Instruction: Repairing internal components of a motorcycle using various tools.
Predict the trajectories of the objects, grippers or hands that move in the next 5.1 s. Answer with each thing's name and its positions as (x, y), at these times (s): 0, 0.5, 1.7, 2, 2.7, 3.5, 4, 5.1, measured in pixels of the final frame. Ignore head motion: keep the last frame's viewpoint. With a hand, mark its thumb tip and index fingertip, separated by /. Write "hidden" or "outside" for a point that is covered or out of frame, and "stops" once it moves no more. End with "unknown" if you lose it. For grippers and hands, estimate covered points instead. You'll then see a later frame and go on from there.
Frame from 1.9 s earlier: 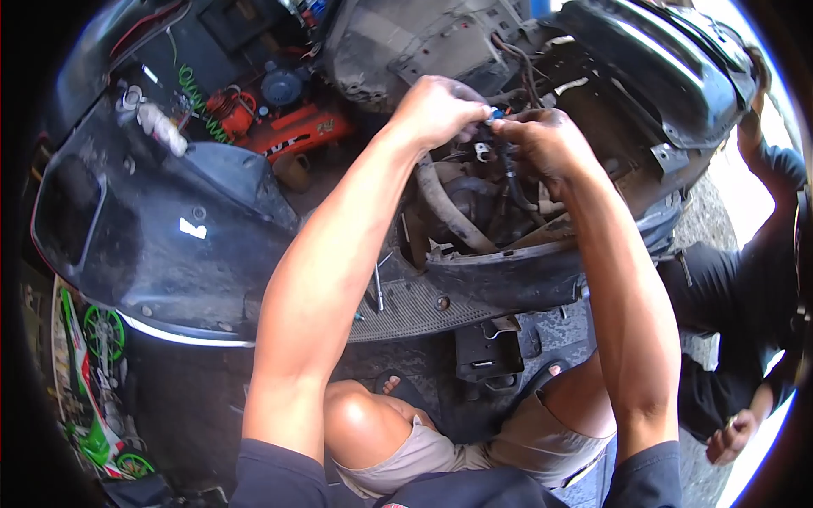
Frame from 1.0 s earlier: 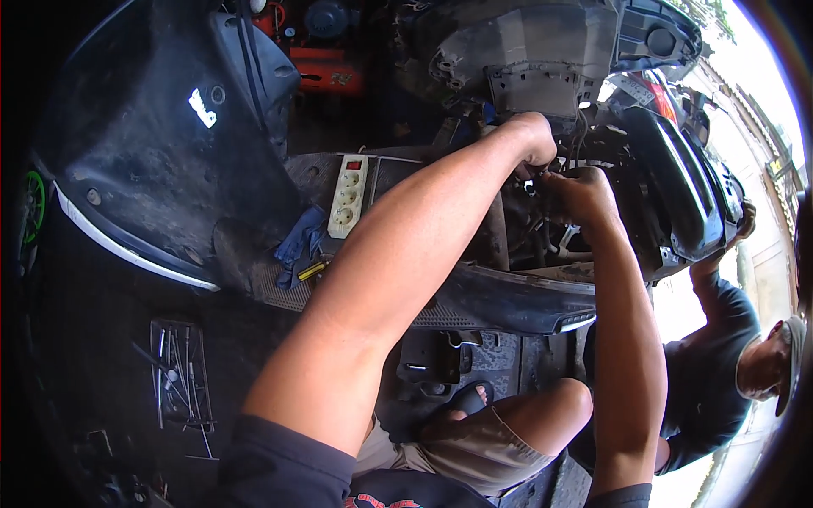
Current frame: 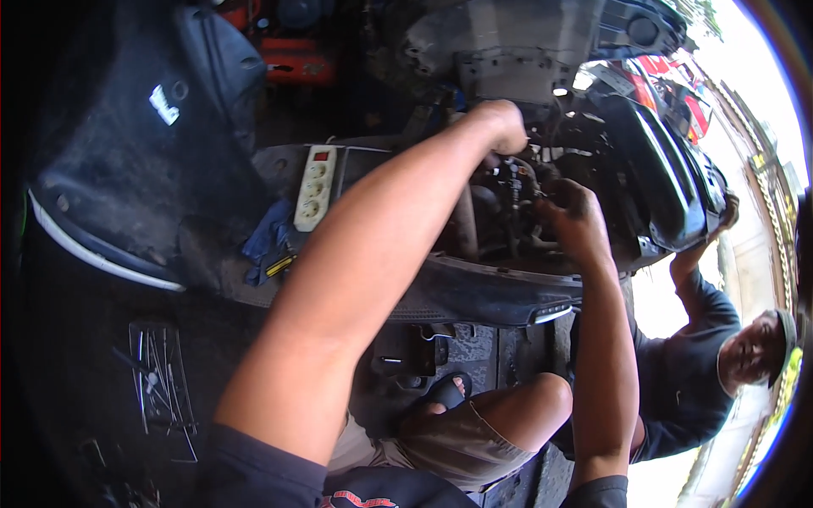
left hand: (509, 141)/(504, 151) (500, 150)/(502, 150) (502, 154)/(500, 146) (500, 152)/(498, 142) (484, 153)/(484, 155) (497, 161)/(485, 164) (494, 155)/(485, 163) (496, 167)/(485, 163)
right hand: (540, 203)/(546, 187) (530, 189)/(526, 168) (545, 184)/(545, 175) (538, 176)/(537, 162) (530, 178)/(525, 158) (524, 181)/(524, 165) (506, 194)/(510, 170) (490, 259)/(498, 221)

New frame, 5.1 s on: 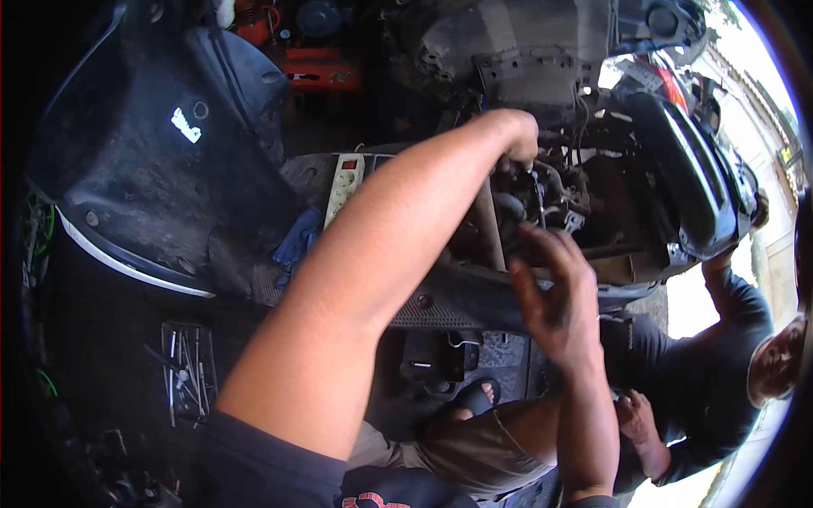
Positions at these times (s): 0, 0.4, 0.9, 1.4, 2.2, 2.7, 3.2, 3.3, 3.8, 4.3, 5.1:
fuel injector with blue connector: (531, 171) (525, 150) stops
left hand: (525, 170)/(514, 166) (520, 155)/(511, 152) (515, 127)/(510, 109) (313, 258)/(322, 247) (512, 149)/(507, 136) (496, 158)/(495, 146) (489, 143)/(481, 135) (488, 143)/(485, 134) (475, 137)/(469, 126) (501, 153)/(496, 142) (515, 162)/(517, 154)
right hand: (514, 267)/(522, 228) (379, 393)/(381, 388) (379, 397)/(381, 391) (374, 390)/(375, 382) (371, 380)/(374, 371) (369, 394)/(369, 369) (450, 358)/(445, 341) (444, 369)/(439, 350) (426, 385)/(419, 359) (447, 386)/(447, 368) (430, 379)/(431, 346)

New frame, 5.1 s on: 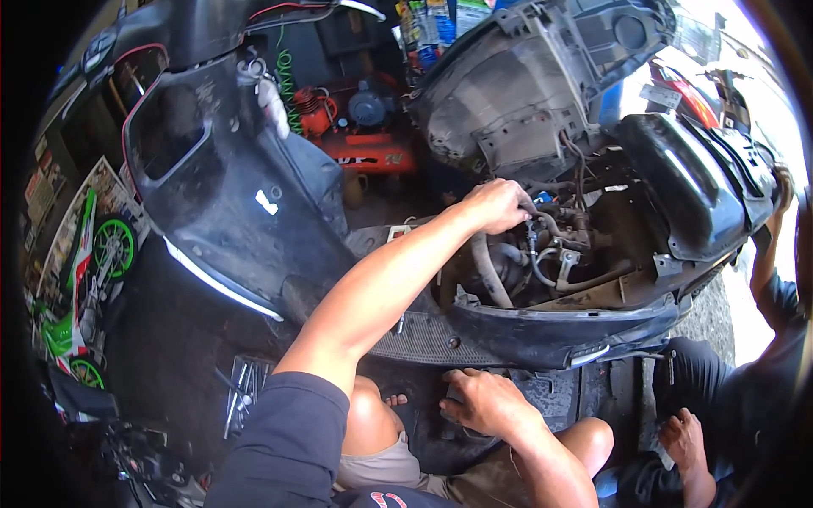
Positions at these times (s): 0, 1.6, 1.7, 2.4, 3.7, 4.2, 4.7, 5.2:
metal T-handle socket wrench: (401, 320) (557, 96) (558, 100) (566, 112) (563, 90) (568, 87) (567, 90) (557, 86)
left hand: (523, 218)/(527, 210) (556, 133)/(548, 125) (557, 138)/(549, 129) (564, 138)/(554, 134) (568, 104)/(558, 115) (574, 104)/(563, 114) (571, 109)/(560, 116) (569, 106)/(557, 110)
right hand: (446, 405)/(452, 379) (540, 185)/(542, 179) (541, 189)/(542, 181) (539, 191)/(544, 187) (529, 183)/(538, 174) (527, 178)/(538, 174) (534, 177)/(538, 165) (535, 183)/(531, 158)

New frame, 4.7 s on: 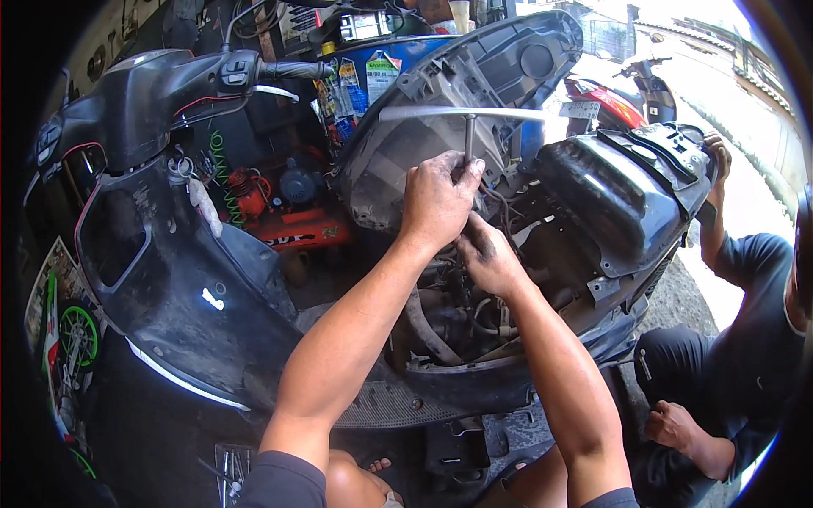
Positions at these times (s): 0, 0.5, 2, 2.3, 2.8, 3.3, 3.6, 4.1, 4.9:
metal T-handle socket wrench: (469, 145) (458, 143) (454, 170) (451, 194) (453, 166) (496, 162) (492, 166) (475, 187) (479, 188)
left hand: (475, 163)/(466, 172) (472, 161)/(462, 166) (510, 130)/(466, 105) (513, 119)/(464, 111) (499, 137)/(494, 100) (450, 256)/(452, 247) (464, 263)/(457, 262) (463, 266)/(458, 263) (477, 258)/(467, 262)
right hand: (453, 235)/(456, 222) (456, 240)/(448, 216) (445, 234)/(455, 234) (441, 236)/(454, 236) (450, 234)/(462, 239) (461, 221)/(472, 231) (457, 226)/(471, 236) (459, 187)/(493, 170) (447, 87)/(441, 73)

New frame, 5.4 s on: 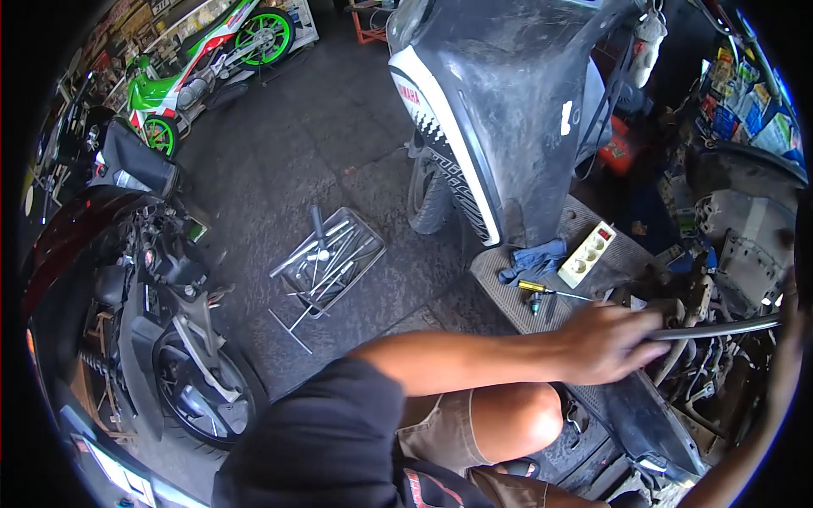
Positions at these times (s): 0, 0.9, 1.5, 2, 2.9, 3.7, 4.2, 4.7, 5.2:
metal T-handle socket wrench: (718, 329) (287, 303) hidden hidden hidden hidden hidden hidden hidden
ignition key with white plush keychain: (648, 41) (648, 41) (599, 34) (568, 33) (541, 6) (544, 24) (556, 24) (559, 21) (556, 13)
left hand: (655, 351)/(643, 336) (310, 305)/(295, 304) (637, 17)/outside outside outside outside outside outside outside
right hand: (786, 296)/(788, 269) (657, 349)/(663, 327) (536, 394)/(540, 378) (511, 423)/(520, 406) (491, 426)/(503, 413) (496, 422)/(502, 411) (497, 430)/(505, 415) (496, 429)/(503, 415) (496, 425)/(513, 405)

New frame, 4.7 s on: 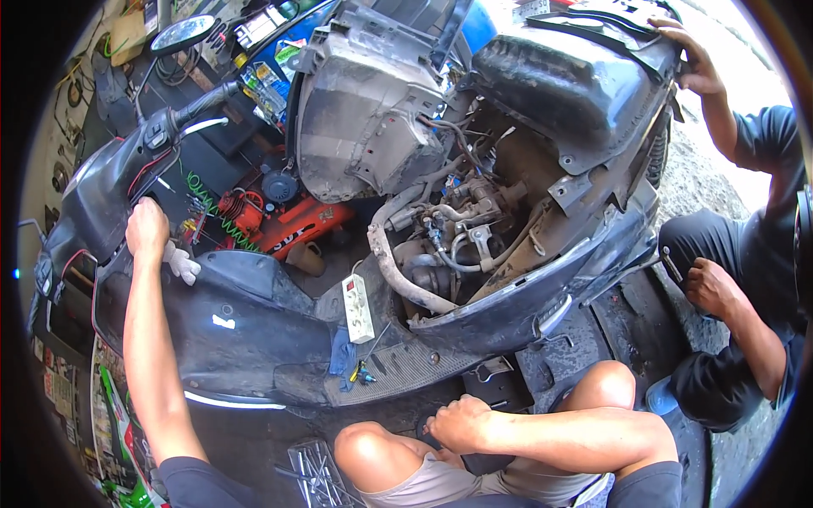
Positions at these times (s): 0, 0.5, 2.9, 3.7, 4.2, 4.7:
ignition key with white plush keychain: (179, 262) (178, 251) (161, 255) (176, 250) stops
left hand: (148, 208)/(146, 210) (140, 215)/(143, 207) (136, 204)/(124, 185) (262, 271)/(258, 262) (351, 369)/(350, 363) (360, 368)/(354, 363)

